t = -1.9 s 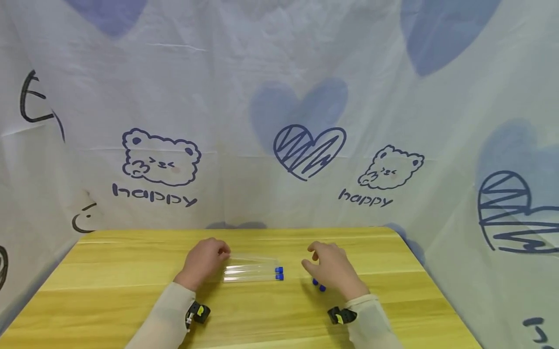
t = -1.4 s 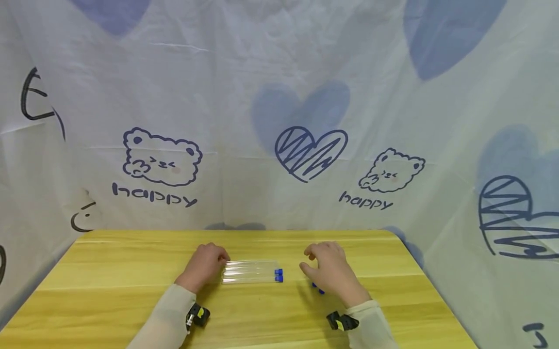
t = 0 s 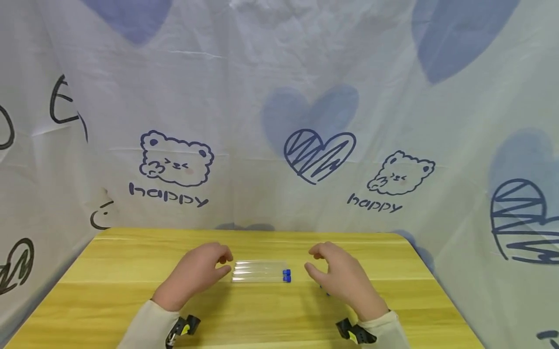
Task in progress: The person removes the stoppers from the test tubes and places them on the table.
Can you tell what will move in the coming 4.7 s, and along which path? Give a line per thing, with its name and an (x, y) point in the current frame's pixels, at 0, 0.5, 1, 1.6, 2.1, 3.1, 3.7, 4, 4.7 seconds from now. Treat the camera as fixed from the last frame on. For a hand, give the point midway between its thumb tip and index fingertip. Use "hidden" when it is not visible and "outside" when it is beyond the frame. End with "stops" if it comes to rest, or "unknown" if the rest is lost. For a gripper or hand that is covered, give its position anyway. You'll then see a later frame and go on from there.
clear test tube: (259, 279) (259, 279) (264, 284) (265, 273) (256, 258) (263, 256) (260, 249) stops
blue stopper: (286, 279) (287, 278) (291, 279) (301, 271) (297, 252) (303, 254) (302, 251) (303, 249) (305, 247)
left hand: (232, 261) (234, 273) (239, 282) (238, 273) (226, 261) (229, 257) (226, 247) (227, 250) (229, 250)
right hand: (304, 255) (300, 256) (302, 253) (309, 247) (302, 247) (296, 251) (297, 249) (298, 247) (300, 243)

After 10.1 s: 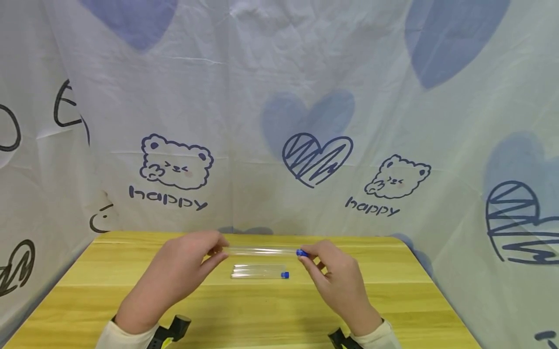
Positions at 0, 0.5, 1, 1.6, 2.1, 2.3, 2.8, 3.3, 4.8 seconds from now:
blue stopper: (302, 253) (296, 263) (300, 256) (305, 252) (305, 253) (306, 252) (298, 268) (304, 259) (300, 264)
left hand: (228, 250) (224, 239) (226, 241) (230, 247) (229, 250) (229, 250) (226, 237) (228, 241) (227, 242)
right hand: (297, 252) (289, 262) (294, 253) (299, 249) (299, 251) (299, 252) (292, 265) (298, 257) (294, 260)

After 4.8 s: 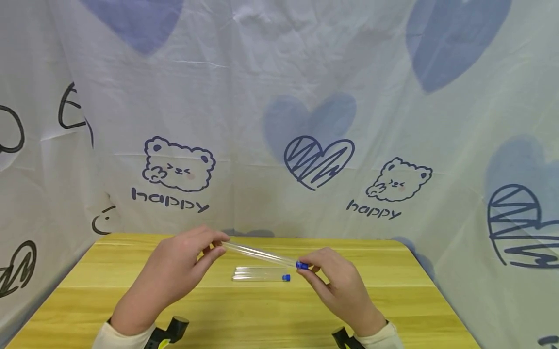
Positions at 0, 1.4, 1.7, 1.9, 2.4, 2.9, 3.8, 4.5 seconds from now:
clear test tube: (261, 254) (263, 253) (262, 251) (262, 250) (261, 250) (261, 251) (259, 253) (249, 248)
blue stopper: (302, 266) (306, 260) (310, 257) (309, 257) (317, 259) (322, 270) (329, 287) hidden
right hand: (296, 262) (301, 257) (303, 252) (301, 252) (310, 258) (329, 276) (317, 261) (299, 266)

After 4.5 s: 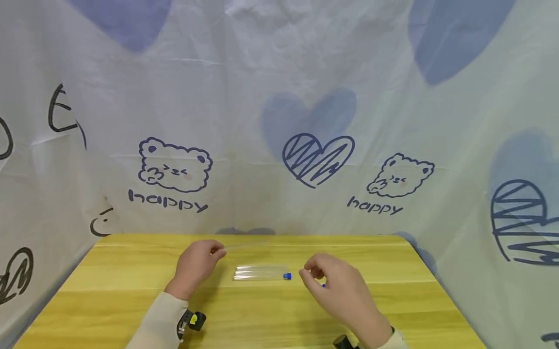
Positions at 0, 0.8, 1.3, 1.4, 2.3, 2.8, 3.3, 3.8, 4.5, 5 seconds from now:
clear test tube: (249, 248) (251, 262) (262, 264) (264, 264) (265, 258) stops
clear test tube: (259, 277) (259, 277) (259, 277) (259, 277) (259, 277) (259, 277) (260, 281) (259, 288) (261, 256) (255, 251)
blue stopper: (287, 276) (287, 276) (287, 276) (287, 276) (287, 276) (287, 276) (287, 285) (288, 288) (301, 255) (297, 254)
left hand: (226, 246) (231, 256) (240, 259) (241, 258) (225, 258) (223, 256) (225, 256) (227, 256) (230, 254) (223, 246)
right hand: (300, 267) (301, 262) (300, 261) (302, 260) (301, 269) (293, 272) (288, 279) (287, 284) (297, 253) (290, 251)

